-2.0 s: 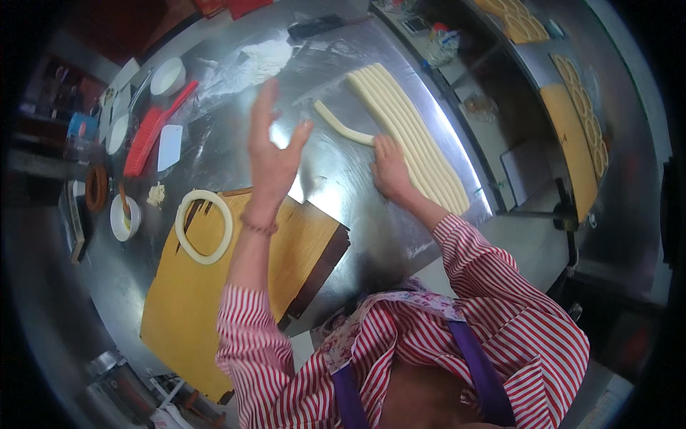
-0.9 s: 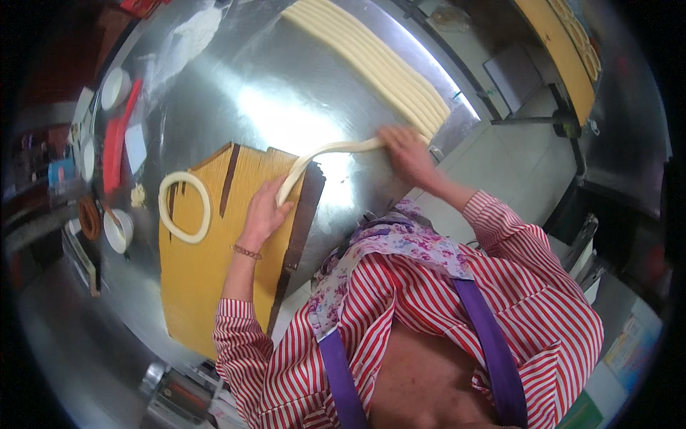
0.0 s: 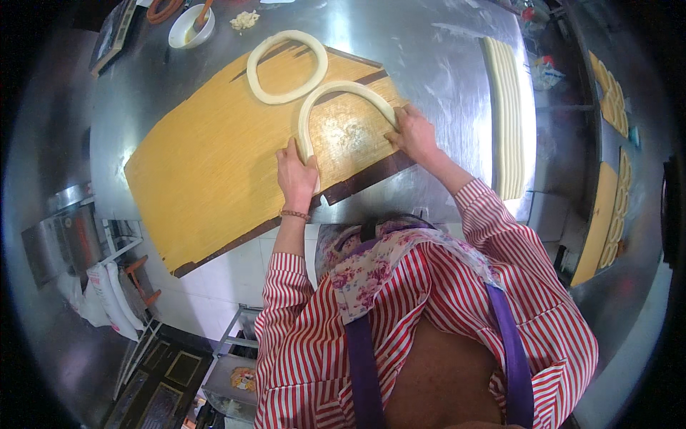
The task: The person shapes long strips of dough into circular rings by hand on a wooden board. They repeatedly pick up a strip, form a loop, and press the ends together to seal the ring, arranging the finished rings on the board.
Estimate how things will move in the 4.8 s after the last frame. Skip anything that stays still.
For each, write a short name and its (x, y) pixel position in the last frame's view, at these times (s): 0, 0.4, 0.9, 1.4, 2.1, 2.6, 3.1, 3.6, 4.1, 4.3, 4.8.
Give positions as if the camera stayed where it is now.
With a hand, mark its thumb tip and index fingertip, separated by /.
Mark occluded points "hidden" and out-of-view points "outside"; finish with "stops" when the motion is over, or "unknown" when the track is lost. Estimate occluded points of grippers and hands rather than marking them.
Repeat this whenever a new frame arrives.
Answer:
long dough strip: (341, 86) (337, 108) (317, 184) (317, 184) (303, 182) (312, 125) (313, 124) (321, 113) (312, 114) (320, 108) (327, 102)
left hand: (311, 159)/(290, 138) (313, 172)/(314, 160) (234, 223)/(233, 205) (391, 159)/(392, 145) (294, 196)/(285, 184) (301, 155)/(280, 136) (297, 206)/(275, 197) (299, 216)/(287, 210) (316, 205)/(307, 206) (338, 193)/(324, 194) (308, 136)/(293, 125)
right hand: (391, 131)/(399, 121) (406, 144)/(407, 131) (398, 160)/(390, 142) (403, 157)/(400, 145) (378, 162)/(371, 147) (384, 140)/(394, 131) (377, 132)/(386, 121) (300, 206)/(291, 204) (321, 118)/(312, 110) (334, 98)/(331, 82) (368, 100)/(370, 90)

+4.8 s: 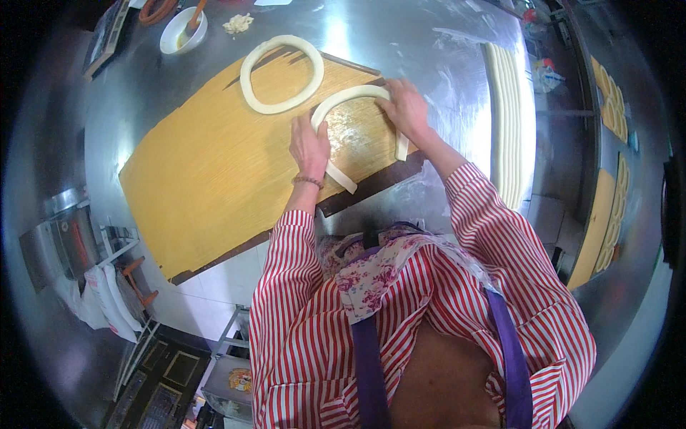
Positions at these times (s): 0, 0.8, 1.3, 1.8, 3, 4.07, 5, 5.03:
long dough strip: (345, 94) (343, 96) (346, 99) (335, 104) (349, 92) (337, 86) (330, 86) (329, 85)
left hand: (325, 124)/(312, 113) (347, 185)/(350, 168) (338, 109)/(340, 97) (392, 145)/(409, 139) (340, 101)/(343, 85) (359, 162)/(360, 150) (367, 158)/(363, 148) (369, 157)/(364, 148)
right hand: (383, 96)/(386, 87) (387, 121)/(381, 105) (370, 103)/(370, 91) (403, 160)/(409, 146) (388, 140)/(401, 132) (377, 161)/(370, 142) (385, 152)/(371, 141) (386, 151)/(371, 140)

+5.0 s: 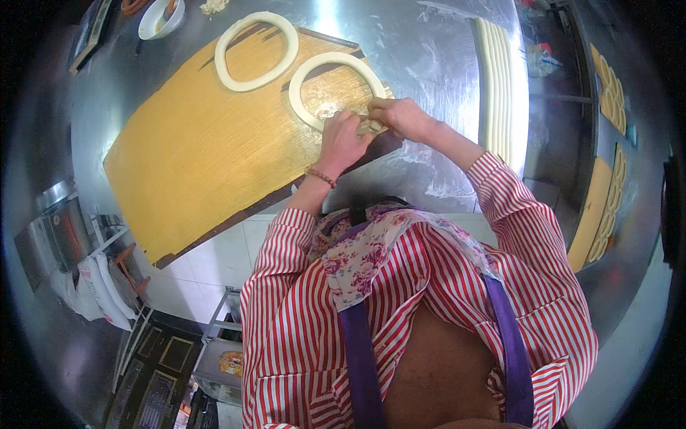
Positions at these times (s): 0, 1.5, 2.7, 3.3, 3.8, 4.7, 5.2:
left hand: (368, 132)/(363, 122) (355, 124)/(351, 122) (363, 127)/(357, 126) (354, 133)/(353, 122) (362, 135)/(359, 126) (360, 133)/(356, 128) (357, 140)/(357, 126)
right hand: (386, 126)/(371, 114) (375, 118)/(374, 112) (372, 123)/(371, 121) (368, 127)/(370, 123) (388, 132)/(378, 123) (375, 124)/(373, 124) (373, 133)/(369, 124)

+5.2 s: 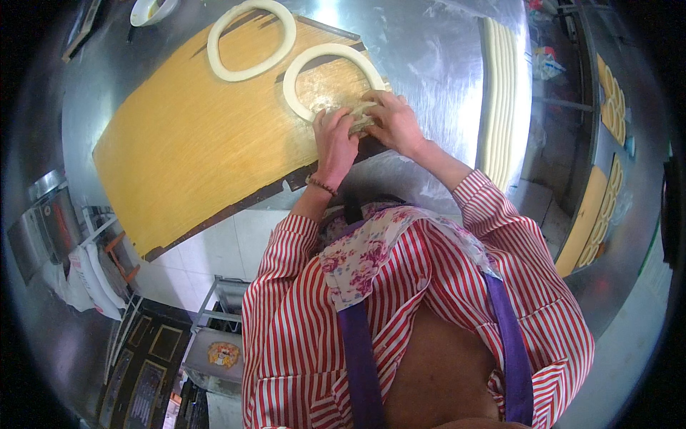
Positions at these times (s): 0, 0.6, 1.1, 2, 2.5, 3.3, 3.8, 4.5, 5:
long dough strip: (325, 49) (329, 49) (329, 49) (338, 117) (356, 139) (358, 153) (363, 158) stops
left hand: (354, 132)/(354, 117) (353, 125)/(359, 97) (373, 150)/(377, 122) (314, 92)/(312, 69) (308, 95)/(310, 77) (333, 67)/(328, 57) (340, 69)/(335, 62) (339, 61)/(336, 65) (349, 74)/(347, 56)
right hand: (371, 126)/(367, 116) (372, 127)/(369, 121) (396, 99)/(392, 91) (374, 54)/(376, 31) (403, 99)/(409, 81) (355, 68)/(356, 50) (350, 66)/(351, 56) (352, 72)/(353, 58) (375, 77)/(378, 61)

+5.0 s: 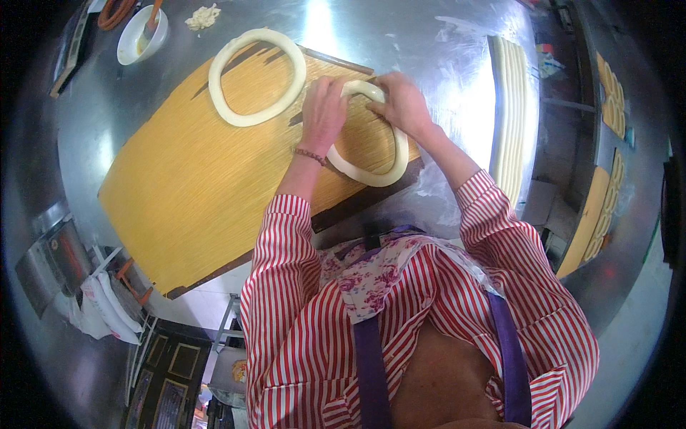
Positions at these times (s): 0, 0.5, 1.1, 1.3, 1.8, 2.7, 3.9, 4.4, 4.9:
long dough strip: (369, 179) (368, 178) (372, 168) (370, 171) (361, 168) (370, 167) (324, 165) (315, 161) (315, 161)
long dough strip: (498, 114) (498, 114) (498, 114) (498, 114) (498, 114) (498, 114) (486, 113) (491, 105) (466, 110)
left hand: (347, 96)/(344, 78) (338, 119)/(326, 91) (363, 172)/(362, 156) (363, 173)/(360, 160) (328, 105)/(320, 83) (360, 174)/(361, 161) (395, 154)/(403, 138) (433, 90)/(448, 79) (440, 39)/(454, 43)
right hand: (372, 98)/(374, 81) (385, 111)/(392, 94) (390, 171)/(386, 151) (394, 168)/(392, 146) (394, 124)/(403, 98) (390, 170)/(382, 153) (439, 86)/(460, 75) (440, 63)/(466, 46) (450, 111)/(463, 95)

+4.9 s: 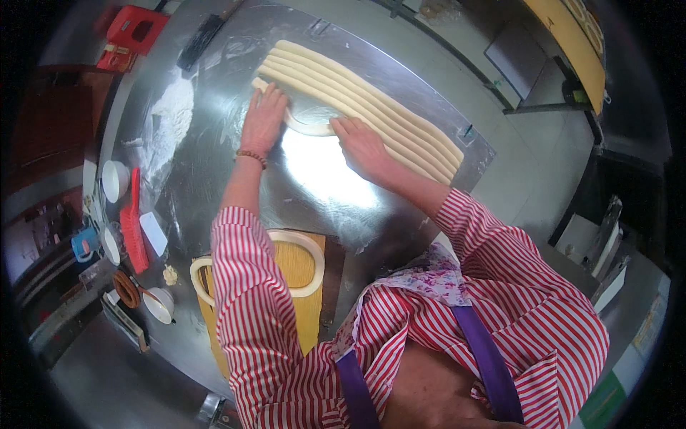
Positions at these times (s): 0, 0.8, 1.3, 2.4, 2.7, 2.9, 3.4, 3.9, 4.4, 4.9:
long dough strip: (345, 131) (347, 246) (295, 238) (251, 212) (250, 216) (254, 218) (250, 223) (250, 221) (247, 223) (245, 224)
left hand: (274, 111)/(284, 98) (314, 303)/(306, 296) (282, 287)/(275, 282) (273, 244)/(254, 240) (312, 267)/(308, 258) (318, 259)/(313, 252) (303, 245)/(295, 237) (293, 242)/(291, 233) (306, 242)/(300, 235) (308, 231)/(302, 230)
right hand: (342, 142)/(333, 120) (396, 184)/(386, 173) (340, 173)/(335, 155) (278, 187)/(269, 175) (332, 211)/(315, 214) (331, 214)/(322, 217) (307, 243)/(293, 230) (308, 235)/(286, 226) (318, 222)/(307, 226) (308, 228)/(297, 219)

